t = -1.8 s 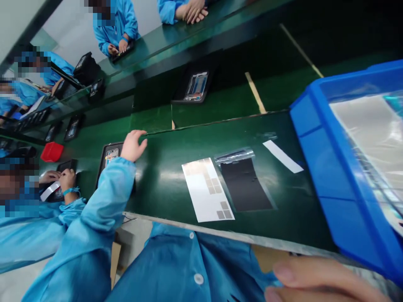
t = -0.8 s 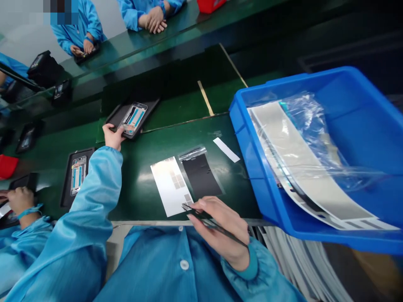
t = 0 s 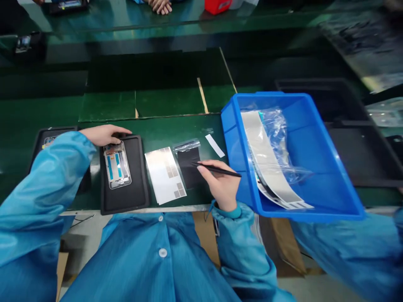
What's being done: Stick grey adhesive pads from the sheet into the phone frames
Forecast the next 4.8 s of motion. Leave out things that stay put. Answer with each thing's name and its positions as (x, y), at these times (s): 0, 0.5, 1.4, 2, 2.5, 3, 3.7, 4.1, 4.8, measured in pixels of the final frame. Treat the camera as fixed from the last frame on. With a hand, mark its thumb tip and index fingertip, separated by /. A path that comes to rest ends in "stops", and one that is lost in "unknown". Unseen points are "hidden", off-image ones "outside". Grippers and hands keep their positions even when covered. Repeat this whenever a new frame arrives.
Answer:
black tweezers: (217, 169) (202, 149) (203, 146) (202, 146) (204, 144) (189, 149) (129, 146) stops
left hand: (137, 132)/(133, 123) (180, 153)/(180, 149) (180, 145)/(179, 146) (181, 146)/(180, 147) (180, 146)/(179, 147) (144, 148)/(145, 138) (115, 165)/(113, 156) stops
right hand: (200, 167)/(202, 163) (191, 146)/(194, 144) (189, 145)/(192, 142) (187, 145)/(190, 142) (189, 142)/(193, 141) (174, 147)/(179, 146) (117, 148)/(122, 148) stops

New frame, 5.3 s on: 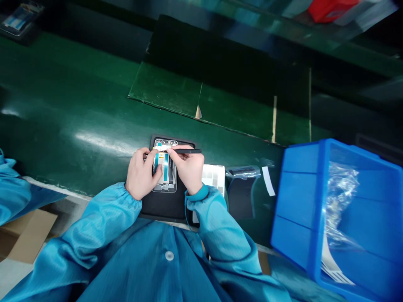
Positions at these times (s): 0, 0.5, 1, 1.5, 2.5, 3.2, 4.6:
black tweezers: (184, 151) (183, 151) (182, 152) (272, 198) (244, 235) (244, 236) (221, 218)
small grey adhesive pad: hidden hidden hidden hidden (223, 223) (223, 223) (188, 208)
left hand: (158, 164)/(158, 151) (158, 164)/(157, 151) (159, 165)/(160, 150) (164, 167)/(164, 151) (207, 216)/(221, 204) (207, 216)/(221, 204) (181, 197)/(184, 192)
right hand: (168, 149)/(172, 149) (169, 148)/(172, 150) (168, 149)/(171, 149) (248, 185)/(253, 182) (226, 227)/(228, 225) (226, 228)/(228, 225) (200, 212)/(203, 210)

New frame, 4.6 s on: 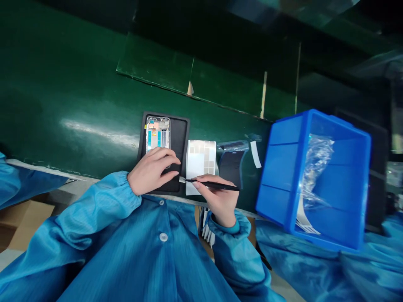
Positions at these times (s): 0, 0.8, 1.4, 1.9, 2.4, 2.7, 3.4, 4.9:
black tweezers: (213, 185) (181, 137) (179, 139) (180, 139) (179, 139) (179, 139) (189, 144) (185, 168)
small grey adhesive pad: (182, 180) (157, 140) (157, 141) (157, 142) (158, 142) (158, 142) (159, 143) hidden
left hand: (175, 170)/(178, 165) (154, 158)/(153, 150) (150, 149)/(149, 139) (149, 149)/(149, 139) (149, 149)/(149, 139) (149, 149)/(149, 139) (152, 152)/(156, 142) (154, 152)/(157, 141)
right hand: (194, 182)/(196, 180) (164, 137)/(167, 139) (162, 138)/(164, 140) (162, 138)/(164, 140) (162, 138)/(164, 140) (162, 138)/(164, 140) (170, 142)/(173, 143) (169, 165)/(169, 162)

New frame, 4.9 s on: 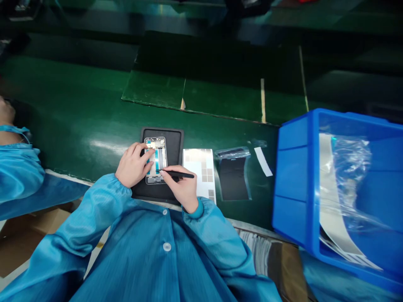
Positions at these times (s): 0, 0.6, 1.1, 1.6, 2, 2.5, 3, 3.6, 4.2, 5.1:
black tray with phone frame: (160, 165) (156, 163) (101, 134) (91, 117) (116, 113) stops
black tray with phone frame: hidden (215, 74) (215, 74) (215, 74) (217, 76) (190, 118) (158, 167) (163, 162) stops
black tweezers: (177, 174) (193, 189) (201, 188) (207, 190) (221, 204) (249, 216) (273, 203) (290, 187) stops
left hand: (151, 161)/(154, 151) (130, 165)/(131, 158) (77, 136)/(73, 130) (106, 139)/(99, 124) (195, 87)/(187, 88) unknown
right hand: (162, 171)/(163, 169) (177, 186)/(177, 184) (187, 184)/(185, 183) (193, 185)/(191, 186) (207, 199)/(205, 198) (231, 206)/(230, 204) (253, 193)/(254, 191) (274, 174)/(275, 173) (272, 174)/(281, 172) (271, 171)/(275, 171)

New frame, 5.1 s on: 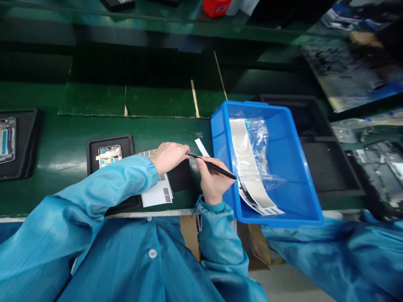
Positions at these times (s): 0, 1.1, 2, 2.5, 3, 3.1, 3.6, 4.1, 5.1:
black tweezers: (212, 166) (124, 151) (123, 152) (123, 153) (136, 152) (158, 154) (187, 189) (187, 191) (190, 191)
left hand: (188, 156)/(186, 153) (104, 169)/(105, 157) (105, 169)/(105, 157) (105, 168)/(105, 157) (107, 171)/(110, 157) (105, 171)/(110, 157) (157, 187)/(163, 178) (159, 193)/(167, 179) (159, 194)/(166, 178)
right hand: (198, 159)/(201, 158) (110, 152)/(115, 153) (110, 153)/(113, 153) (111, 153)/(113, 153) (123, 151)/(128, 150) (142, 152)/(147, 151) (172, 187)/(174, 185) (173, 188)/(174, 186) (176, 188)/(178, 186)

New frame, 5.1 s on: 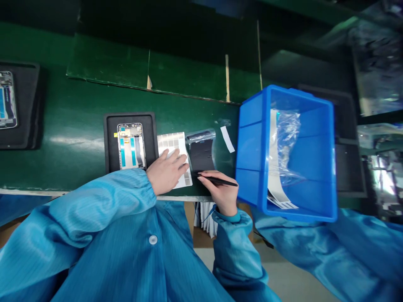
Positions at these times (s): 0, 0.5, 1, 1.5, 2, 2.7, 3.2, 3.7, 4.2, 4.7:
black tweezers: (215, 180) (210, 178) (211, 179) (213, 182) (180, 173) (165, 154) (149, 136) stops
small grey adhesive pad: (189, 174) (189, 174) (189, 174) (179, 178) (151, 174) (140, 159) (127, 140) stops
left hand: (179, 180)/(188, 165) (179, 179)/(188, 165) (179, 179)/(188, 165) (170, 176)/(173, 170) (147, 171)/(147, 174) (123, 152)/(126, 150) (119, 149)/(121, 138) stops
right hand: (199, 176)/(200, 174) (195, 175)/(196, 173) (196, 176)/(198, 174) (191, 179)/(196, 177) (163, 175)/(165, 169) (149, 157)/(153, 155) (131, 136)/(137, 137) stops

